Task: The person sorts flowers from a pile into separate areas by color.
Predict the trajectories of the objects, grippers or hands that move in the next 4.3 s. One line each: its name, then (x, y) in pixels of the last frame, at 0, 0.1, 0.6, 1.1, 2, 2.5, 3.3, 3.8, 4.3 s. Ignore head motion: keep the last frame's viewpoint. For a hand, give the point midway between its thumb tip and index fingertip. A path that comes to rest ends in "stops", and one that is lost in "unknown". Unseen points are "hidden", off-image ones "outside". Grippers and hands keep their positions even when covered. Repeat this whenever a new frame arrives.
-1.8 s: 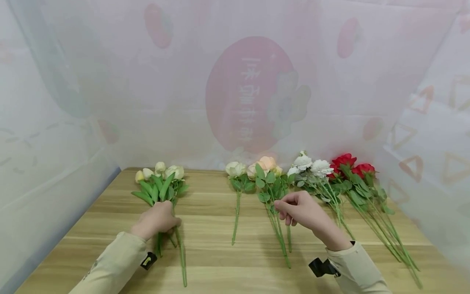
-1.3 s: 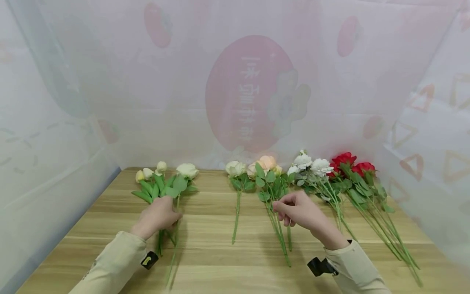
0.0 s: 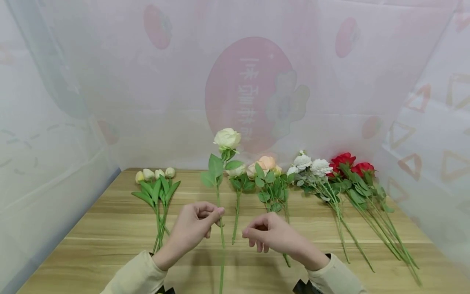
cream rose: (219, 194) (221, 195) (227, 194) (243, 198) (233, 209) (216, 197) stops
white tulip: (166, 200) (166, 200) (166, 200) (166, 200) (166, 200) (166, 200) (166, 200) (163, 199) (168, 180)
left hand: (218, 213) (222, 216) (224, 214) (194, 201) (189, 215) (176, 208) (153, 216) (145, 220) (164, 201)
right hand: (237, 234) (232, 239) (225, 244) (245, 219) (244, 225) (240, 230) (256, 223) (257, 225) (249, 222)

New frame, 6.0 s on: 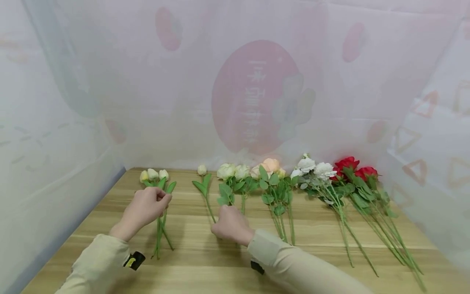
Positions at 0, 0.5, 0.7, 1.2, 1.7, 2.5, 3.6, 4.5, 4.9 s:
white tulip: (155, 184) (155, 184) (155, 184) (155, 184) (160, 199) (158, 201) (203, 182) (206, 186) (208, 191)
left hand: (162, 201) (152, 213) (155, 216) (155, 223) (152, 225) (146, 221) (197, 206) (194, 200) (169, 200)
right hand: (217, 227) (215, 229) (217, 229) (226, 224) (228, 223) (229, 221) (208, 224) (200, 229) (205, 222)

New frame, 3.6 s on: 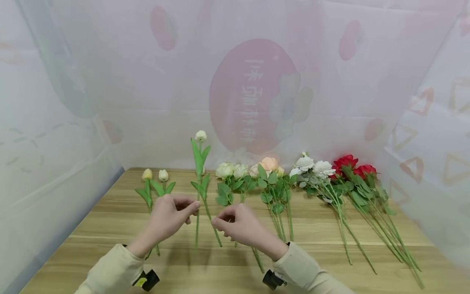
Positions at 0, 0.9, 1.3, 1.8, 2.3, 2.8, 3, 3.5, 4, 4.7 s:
white tulip: (200, 181) (204, 185) (206, 190) (207, 197) stops
yellow tulip: (150, 202) (150, 202) (150, 202) (150, 202) (150, 202) (150, 202) (150, 200) (146, 202) (145, 193) (197, 185)
left hand: (195, 205) (192, 199) (167, 199) (161, 207) (150, 213) (146, 216) (146, 218) (139, 220) (141, 210) (193, 207)
right hand: (206, 223) (198, 228) (203, 221) (208, 221) (214, 216) (240, 221) (243, 225) (244, 221) (244, 220) (227, 225)

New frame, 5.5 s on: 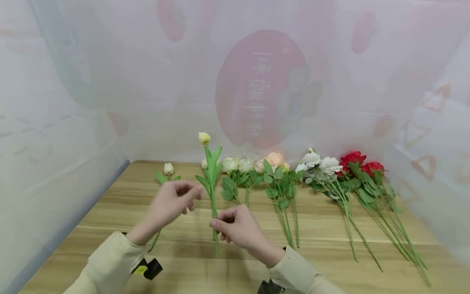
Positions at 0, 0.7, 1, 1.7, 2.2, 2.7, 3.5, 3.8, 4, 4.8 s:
white tulip: (167, 179) (167, 179) (167, 179) (167, 179) (167, 179) (167, 179) (172, 200) (173, 201) (173, 198) (224, 188)
left hand: (198, 192) (183, 186) (185, 190) (185, 198) (169, 205) (155, 207) (155, 216) (157, 215) (159, 210) (205, 210)
right hand: (205, 224) (209, 213) (209, 212) (224, 208) (241, 209) (244, 209) (241, 211) (241, 212) (240, 212) (233, 212)

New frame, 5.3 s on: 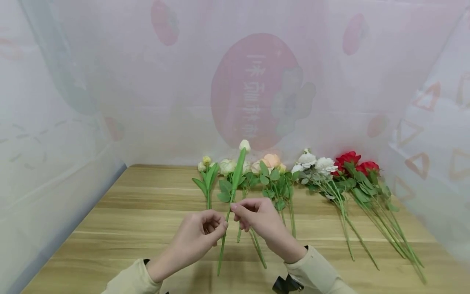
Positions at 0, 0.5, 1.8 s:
white tulip: (234, 192) (207, 181) hidden
left hand: (220, 225) (177, 185) unknown
right hand: (224, 207) (203, 192) unknown

